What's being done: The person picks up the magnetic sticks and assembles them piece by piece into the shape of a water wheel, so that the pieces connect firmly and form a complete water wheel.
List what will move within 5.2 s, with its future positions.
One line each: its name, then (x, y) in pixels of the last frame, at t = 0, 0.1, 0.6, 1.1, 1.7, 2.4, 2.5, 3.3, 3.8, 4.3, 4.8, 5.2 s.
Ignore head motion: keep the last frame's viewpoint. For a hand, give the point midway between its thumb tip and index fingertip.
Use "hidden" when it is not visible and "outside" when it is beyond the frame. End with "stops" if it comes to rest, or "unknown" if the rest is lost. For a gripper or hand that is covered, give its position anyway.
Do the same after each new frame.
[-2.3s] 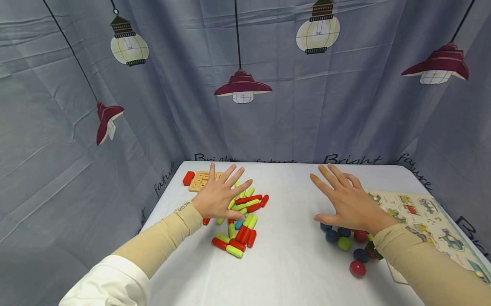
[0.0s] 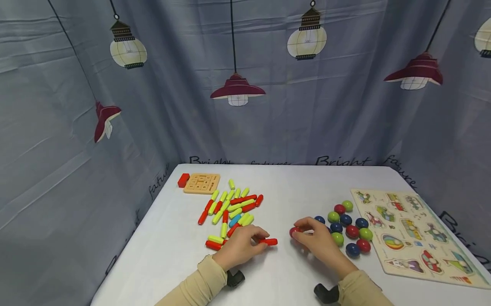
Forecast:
red magnetic ball: (295, 232) (289, 228) stops
red magnetic stick: (269, 242) (269, 237) (272, 235) (279, 240) (279, 243) (280, 243) (280, 243) (281, 245) (285, 247) (290, 246) stops
yellow-green magnetic stick: hidden hidden hidden hidden (250, 219) (253, 221) (253, 220) (266, 226) (272, 235) (275, 236) (276, 235) (276, 239)
yellow-green magnetic stick: hidden hidden hidden hidden hidden hidden hidden (247, 211) (247, 211) (248, 218) (249, 222) (252, 218)
left hand: (272, 243) (273, 241) (275, 237) (252, 224) (251, 222) (253, 224) (254, 224) (266, 229) (261, 223) (249, 220) (252, 223) (255, 220)
right hand: (299, 233) (294, 228) (286, 227) stops

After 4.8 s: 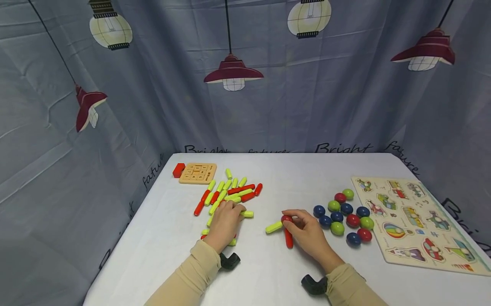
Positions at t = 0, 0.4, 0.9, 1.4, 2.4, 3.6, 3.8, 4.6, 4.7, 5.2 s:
red magnetic ball: (286, 220) (285, 220) (280, 220) (285, 222) (283, 223) (280, 225) (279, 226) (277, 226) stops
red magnetic stick: (288, 238) (292, 238) (289, 238) (291, 234) (295, 226) (293, 228) (289, 224) (287, 220) stops
yellow-green magnetic stick: (274, 227) (275, 231) (271, 234) (281, 236) (282, 240) (287, 242) (290, 240) hidden hidden hidden
yellow-green magnetic stick: (246, 214) (249, 210) (266, 221) (272, 228) (271, 232) (274, 239) (280, 242) (280, 244) (280, 245) (288, 245)
red magnetic stick: hidden hidden (228, 210) (235, 212) (244, 214) (266, 228) (268, 235) (266, 237) (266, 238) (274, 244)
light blue magnetic stick: (232, 207) (232, 207) (232, 207) (232, 207) hidden (237, 207) (237, 210) (262, 224) (264, 225) (264, 231)
left hand: (250, 215) (253, 212) (269, 224) (243, 210) (250, 215) (243, 209) (242, 210) (269, 228) (269, 228) (253, 208)
right hand: (289, 219) (289, 218) (284, 220) (289, 220) (287, 222) (284, 224) (284, 224) (281, 226) stops

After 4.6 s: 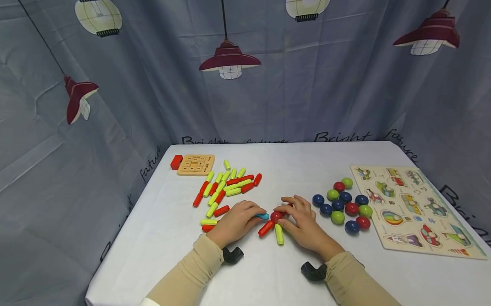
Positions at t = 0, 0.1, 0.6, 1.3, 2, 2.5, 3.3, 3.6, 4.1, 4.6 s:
red magnetic stick: (286, 211) (286, 211) (284, 209) (284, 206) (279, 205) (276, 206) (268, 206) (268, 206) (267, 206) (262, 205)
yellow-green magnetic stick: hidden hidden hidden (292, 221) (292, 217) (288, 217) (284, 215) (284, 215) (283, 215) (280, 212)
yellow-green magnetic stick: (279, 235) (279, 235) (287, 236) (291, 236) (290, 231) (289, 228) (284, 226) (283, 226) (283, 225) (284, 221)
red magnetic stick: (265, 228) (265, 229) (273, 235) (277, 234) (279, 233) (279, 235) (273, 236) (273, 236) (272, 235) (276, 233)
light blue magnetic stick: (262, 216) (263, 217) (264, 223) (266, 223) (267, 224) (265, 228) hidden hidden hidden (260, 237)
yellow-green magnetic stick: hidden hidden hidden hidden (257, 208) (263, 216) hidden hidden hidden hidden
dark blue magnetic ball: (318, 201) (318, 201) (318, 201) (318, 201) (318, 201) (318, 201) (314, 202) (297, 208) (295, 212) (290, 205)
left hand: (268, 219) (269, 220) (252, 199) (243, 199) (259, 207) (265, 215) (279, 223) stops
right hand: (280, 217) (280, 218) (280, 219) (281, 219) (284, 218) (292, 214) (316, 201) (301, 209) (308, 206) (329, 207)

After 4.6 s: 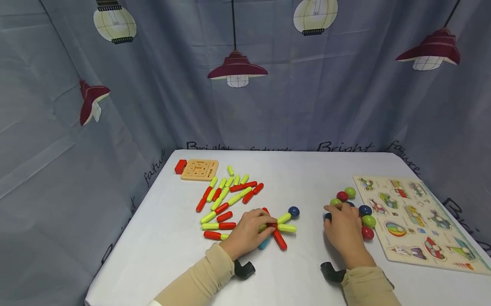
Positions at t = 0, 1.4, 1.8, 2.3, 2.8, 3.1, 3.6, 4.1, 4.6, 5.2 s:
yellow-green magnetic stick: (284, 218) (284, 216) (276, 213) (275, 211) (274, 211) (273, 212) (269, 215) (266, 215) (266, 214) hidden
yellow-green magnetic stick: (287, 228) (289, 226) (286, 219) (285, 217) (284, 217) (284, 216) (281, 217) (278, 215) stops
red magnetic stick: (280, 240) (285, 237) (289, 232) (288, 228) (288, 229) (289, 228) (290, 226) (288, 223) stops
light blue magnetic stick: (264, 243) (271, 241) (279, 242) (279, 239) (280, 239) (284, 240) (290, 239) (291, 235) stops
yellow-green magnetic stick: hidden hidden (266, 241) (266, 238) (267, 239) (271, 242) (278, 245) (282, 243) stops
dark blue magnetic ball: (294, 212) (290, 207) (277, 202) (276, 201) (275, 201) (271, 202) (264, 205) (260, 207) stops
dark blue magnetic ball: (328, 218) (303, 225) (296, 213) (295, 210) (293, 209) (291, 208) (284, 206) (280, 205) stops
green magnetic ball: hidden (339, 224) (324, 228) (312, 230) (304, 231) (305, 228) (304, 222) (301, 217) stops
dark blue magnetic ball: (342, 213) (342, 213) (342, 213) (342, 213) (342, 213) (341, 213) (329, 218) (315, 230) (308, 235) (308, 236)
right hand: (332, 215) (337, 223) (325, 231) (314, 231) (312, 224) (342, 210) (332, 217) (317, 230) (310, 236) (336, 209)

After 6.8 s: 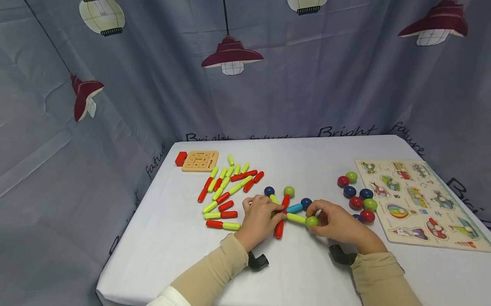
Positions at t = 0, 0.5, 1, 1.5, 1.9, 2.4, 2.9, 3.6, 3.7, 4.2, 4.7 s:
red magnetic ball: (283, 213) (283, 214) (283, 214) (283, 214) (283, 213) (282, 212) (282, 212) (293, 215) stops
red magnetic stick: (279, 229) (279, 231) (279, 230) (282, 230) (288, 227) (287, 224) (290, 225) (302, 231) stops
yellow-green magnetic stick: hidden hidden hidden hidden hidden hidden (269, 218) (283, 221) stops
yellow-green magnetic stick: (275, 200) (274, 198) (273, 199) hidden hidden hidden (269, 208) (281, 211) (281, 211) (281, 211) (283, 207)
light blue magnetic stick: (294, 208) (294, 209) (294, 210) (293, 207) (289, 203) (288, 201) (289, 199) hidden hidden hidden hidden
dark blue magnetic ball: hidden hidden hidden hidden hidden hidden (258, 225) (268, 226) stops
dark blue magnetic ball: (269, 191) (269, 192) (269, 192) (265, 193) hidden hidden hidden (268, 206) (268, 206) (267, 206) (272, 199)
green magnetic ball: (289, 191) (289, 192) (288, 193) (284, 191) (274, 190) (273, 190) (275, 189) (289, 192) stops
dark blue magnetic ball: (306, 203) (306, 204) (306, 205) (303, 200) (294, 193) (293, 192) (295, 191) (309, 196) stops
green magnetic ball: (311, 222) (311, 225) (311, 225) (311, 220) (309, 208) (308, 207) (316, 209) (328, 211) stops
dark blue magnetic ball: (349, 192) (348, 192) (343, 196) (340, 194) (310, 231) (296, 240) (298, 240) (311, 246) stops
red magnetic stick: (249, 185) (249, 185) (249, 185) (249, 185) (249, 185) (249, 185) (249, 185) (251, 186) (252, 187) (253, 197) (267, 207)
left hand: (291, 213) (290, 213) (289, 216) (290, 215) (290, 214) (289, 211) (270, 201) (259, 198) (259, 198) (257, 200) (272, 206)
right hand: (314, 223) (350, 190) (349, 194) (340, 192) (311, 232) (300, 243) (296, 213) (298, 217) stops

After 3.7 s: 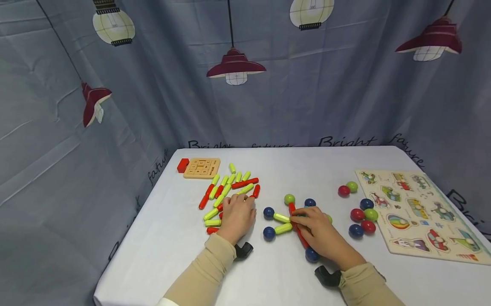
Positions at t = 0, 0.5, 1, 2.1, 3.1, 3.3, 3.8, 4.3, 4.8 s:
yellow-green magnetic stick: (283, 229) (283, 229) (283, 228) (285, 231) (293, 236) (292, 236) (293, 235) (292, 235) (291, 240)
yellow-green magnetic stick: (282, 218) (282, 218) (284, 214) (283, 217) (283, 225) (282, 224) (282, 224) (282, 223) (279, 230)
red magnetic stick: (292, 208) (292, 208) (292, 208) (292, 209) (290, 211) (289, 211) (289, 210) (289, 210) (284, 216)
dark blue magnetic ball: (269, 233) (269, 233) (269, 233) (271, 238) (287, 251) (288, 251) (287, 250) (287, 250) (288, 257)
dark blue magnetic ball: (269, 212) (268, 212) (273, 206) (272, 210) (267, 225) (267, 225) (267, 224) (267, 224) (264, 233)
green magnetic ball: (289, 200) (289, 200) (290, 199) (288, 200) (283, 201) (283, 201) (283, 200) (283, 200) (275, 206)
dark blue magnetic ball: (309, 203) (310, 203) (310, 203) (309, 204) (303, 200) (304, 201) (304, 200) (303, 200) (296, 202)
red magnetic stick: (253, 194) (254, 203) (268, 214) (270, 220) (276, 237) (277, 238) (277, 237) (276, 237) (276, 245)
red magnetic stick: (256, 191) (256, 191) (256, 191) (256, 191) (256, 191) (258, 185) (265, 194) (273, 204) (269, 212)
left hand: (260, 205) (258, 207) (273, 213) (276, 219) (266, 200) (265, 199) (270, 203) (281, 207) (283, 206)

